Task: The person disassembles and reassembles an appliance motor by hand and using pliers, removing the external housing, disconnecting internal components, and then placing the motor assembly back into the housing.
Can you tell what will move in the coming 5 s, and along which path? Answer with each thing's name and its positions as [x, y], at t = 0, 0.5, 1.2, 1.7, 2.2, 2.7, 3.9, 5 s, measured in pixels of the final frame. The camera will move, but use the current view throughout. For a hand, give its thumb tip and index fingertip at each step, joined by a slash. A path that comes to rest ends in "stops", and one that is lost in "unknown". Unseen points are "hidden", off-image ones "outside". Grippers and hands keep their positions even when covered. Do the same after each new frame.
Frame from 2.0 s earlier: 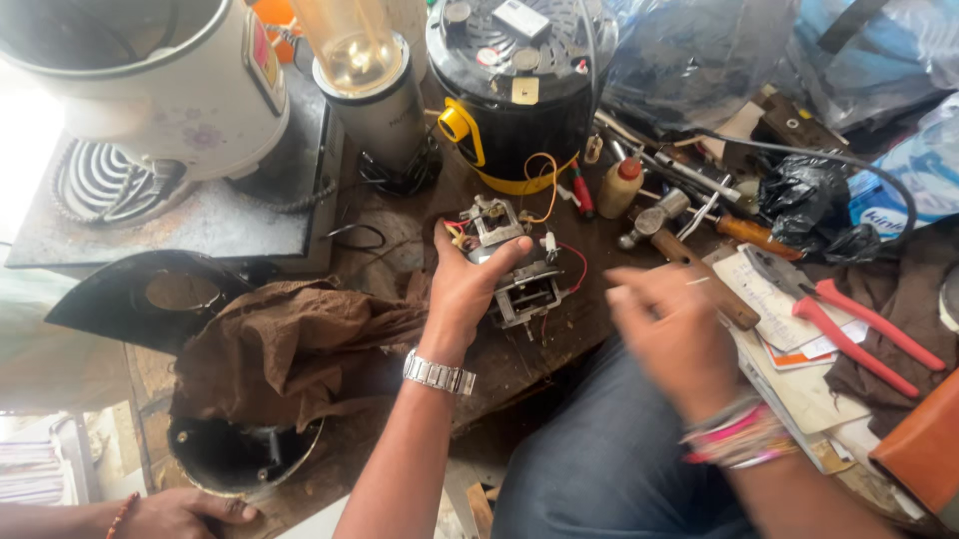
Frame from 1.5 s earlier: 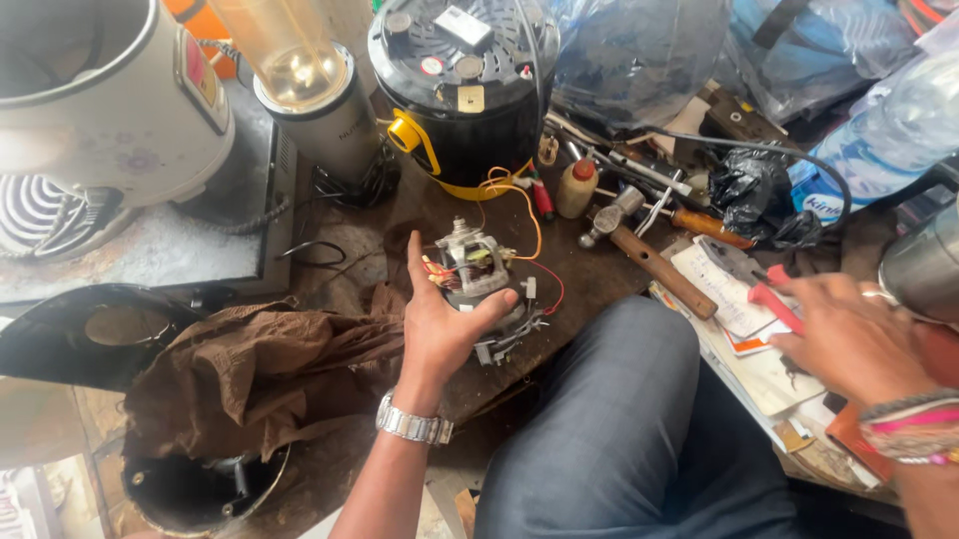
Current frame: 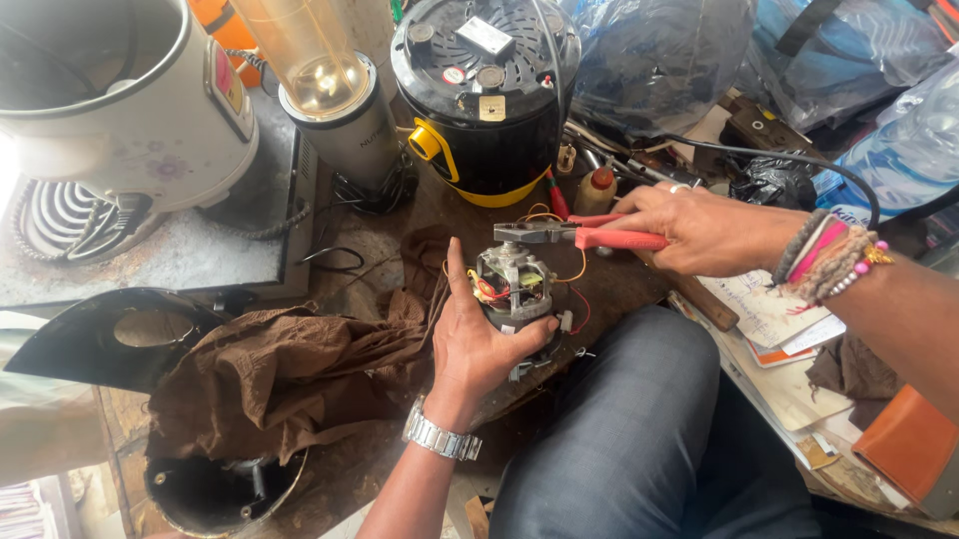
red-handled pliers: [587, 234] [583, 239] [586, 239] [576, 246] [659, 255] [791, 313] stops
left hand: [549, 327]/[438, 241] [550, 330]/[439, 243] [550, 332]/[441, 236] [554, 323]/[443, 230] [555, 321]/[442, 239] [544, 300]/[449, 249] [519, 280]/[491, 238] [520, 285]/[452, 231]
right hand: [653, 259]/[594, 226] [653, 264]/[589, 239] [657, 265]/[600, 240] [667, 281]/[593, 250] [677, 319]/[674, 282] [709, 334]/[736, 287] [567, 323]/[597, 260] [549, 350]/[596, 264]

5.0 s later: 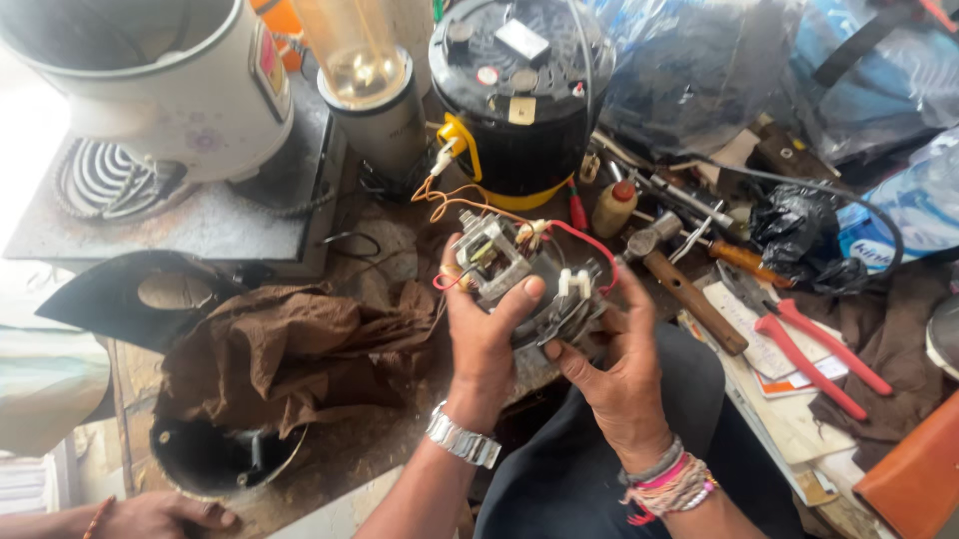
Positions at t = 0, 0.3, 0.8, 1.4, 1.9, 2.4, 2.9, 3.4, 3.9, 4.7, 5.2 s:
electric motor with wires: [524, 280] [500, 277] [519, 277] [497, 286] stops
left hand: [530, 281]/[468, 224] [531, 303]/[433, 207] [533, 320]/[484, 196] [463, 303]/[359, 293] [469, 366]/[420, 318] [469, 369]/[422, 324] [466, 362]/[422, 326] [464, 368]/[420, 335] [467, 385]/[429, 344] [476, 385]/[444, 339] [451, 312]/[428, 294]
right hand: [552, 347]/[607, 267] [638, 272]/[632, 223] [595, 286]/[625, 235] [603, 375]/[637, 334] [656, 375]/[665, 344] [740, 407]/[770, 356] [733, 413]/[764, 351] [768, 385]/[799, 337] [799, 361]/[826, 325] [686, 309]/[676, 275] [533, 258]/[536, 247]

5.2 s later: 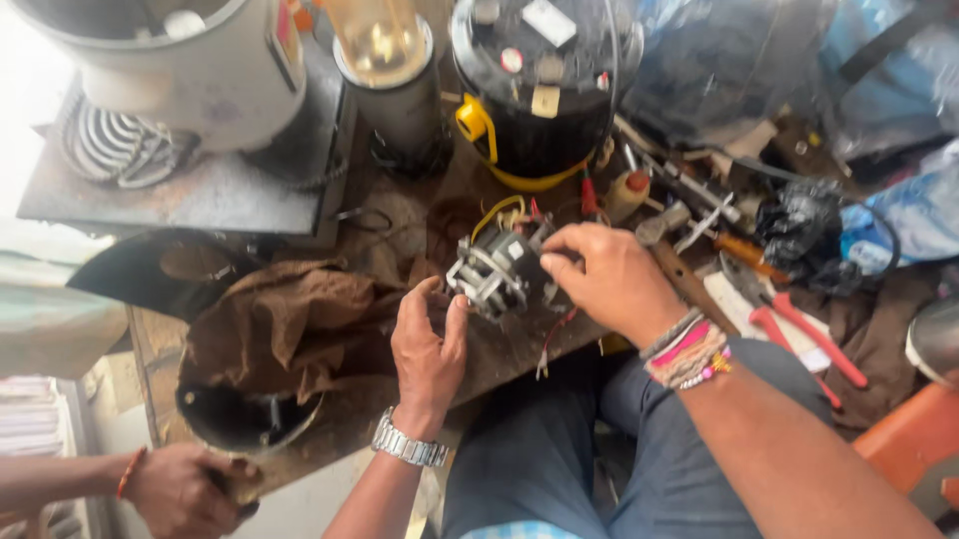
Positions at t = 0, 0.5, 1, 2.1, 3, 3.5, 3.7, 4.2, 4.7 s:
left hand: [458, 303]/[434, 282] [463, 318]/[454, 312] [447, 309]/[457, 329] [450, 311]/[457, 317] [449, 302]/[466, 325] [462, 309]/[453, 305] [449, 301]/[465, 329] [441, 317]/[427, 314] outside
right hand: [544, 258]/[547, 245] [540, 258]/[545, 247] [553, 257]/[550, 250] [557, 261]/[555, 252] [560, 262]/[556, 255] [561, 262]/[557, 256] [562, 261]/[558, 257] [564, 257]/[561, 246] [558, 264]/[556, 250]

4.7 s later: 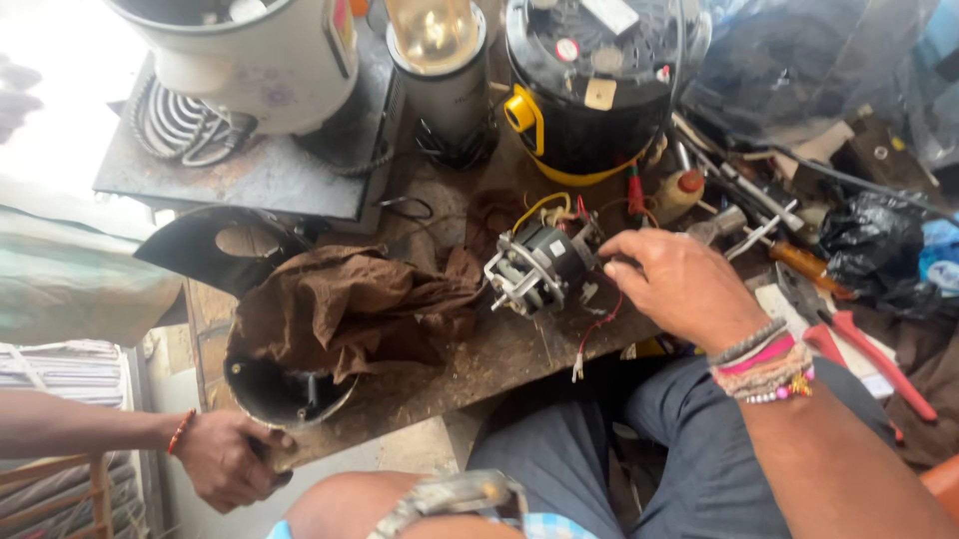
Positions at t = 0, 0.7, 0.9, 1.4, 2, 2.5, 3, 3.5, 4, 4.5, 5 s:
brown cloth rag: [352, 310] [352, 310] [352, 310] [352, 310] [414, 311] [515, 335] [562, 373] [452, 317] [752, 374] hidden hidden
left hand: outside/[416, 534] [256, 374]/[314, 305] [128, 363]/[204, 238] [412, 349]/[432, 264] [390, 303]/[412, 288] [487, 393]/[503, 372] [506, 413]/[459, 313] [476, 340]/[437, 291] [558, 474]/[598, 410] [295, 262]/[401, 214] [323, 321]/[253, 247]
right hand: [609, 266]/[607, 251] [601, 275]/[601, 259] [600, 276]/[600, 260] [600, 276]/[600, 260] [507, 358]/[496, 254] [538, 365]/[511, 327] [563, 353]/[541, 312] [527, 365]/[538, 280] [635, 389]/[617, 336] [687, 410]/[682, 358] [670, 404]/[678, 345]

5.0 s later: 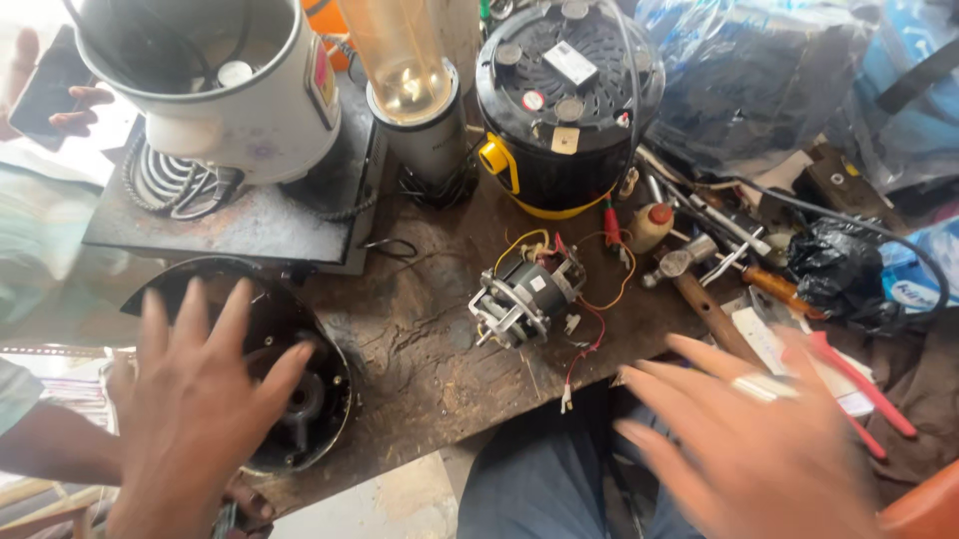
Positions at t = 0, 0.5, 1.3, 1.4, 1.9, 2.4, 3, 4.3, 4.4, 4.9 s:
black plastic motor housing: [262, 359] [250, 361] [329, 339] [304, 349] [296, 324] [299, 357] stops
left hand: [306, 359]/[237, 289] [245, 376]/[200, 384] [305, 388]/[299, 375] [286, 393]/[278, 381] [418, 319]/[410, 309] [555, 359]/[552, 327] [587, 361]/[593, 340] [609, 340]/[618, 320] [611, 342]/[617, 321] [617, 354]/[617, 342]
right hand: [641, 430]/[644, 373] [640, 309]/[763, 230] [643, 331]/[676, 274] [643, 330]/[671, 273] [665, 331]/[681, 286] [608, 366]/[610, 333] [604, 359]/[604, 350] [630, 328]/[635, 320] [629, 328]/[635, 318] [623, 331]/[627, 325]

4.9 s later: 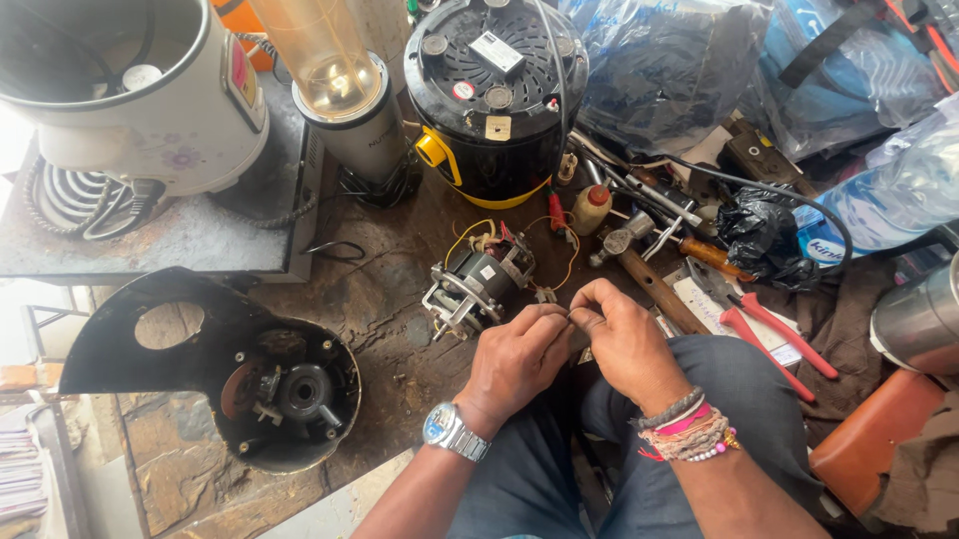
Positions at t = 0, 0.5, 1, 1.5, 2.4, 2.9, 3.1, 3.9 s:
left hand: [570, 333]/[569, 322] [565, 322]/[564, 301] [559, 315]/[559, 297] [567, 316]/[564, 307] [535, 415]/[524, 393] [529, 392]/[530, 369] [529, 388]/[531, 366] [490, 359]/[492, 343]
right hand: [576, 312]/[580, 305] [580, 302]/[582, 298] [569, 301]/[562, 304] [578, 288]/[583, 290] [620, 276]/[624, 259] [610, 281]/[612, 264] [616, 280]/[619, 265] [520, 356]/[518, 348]

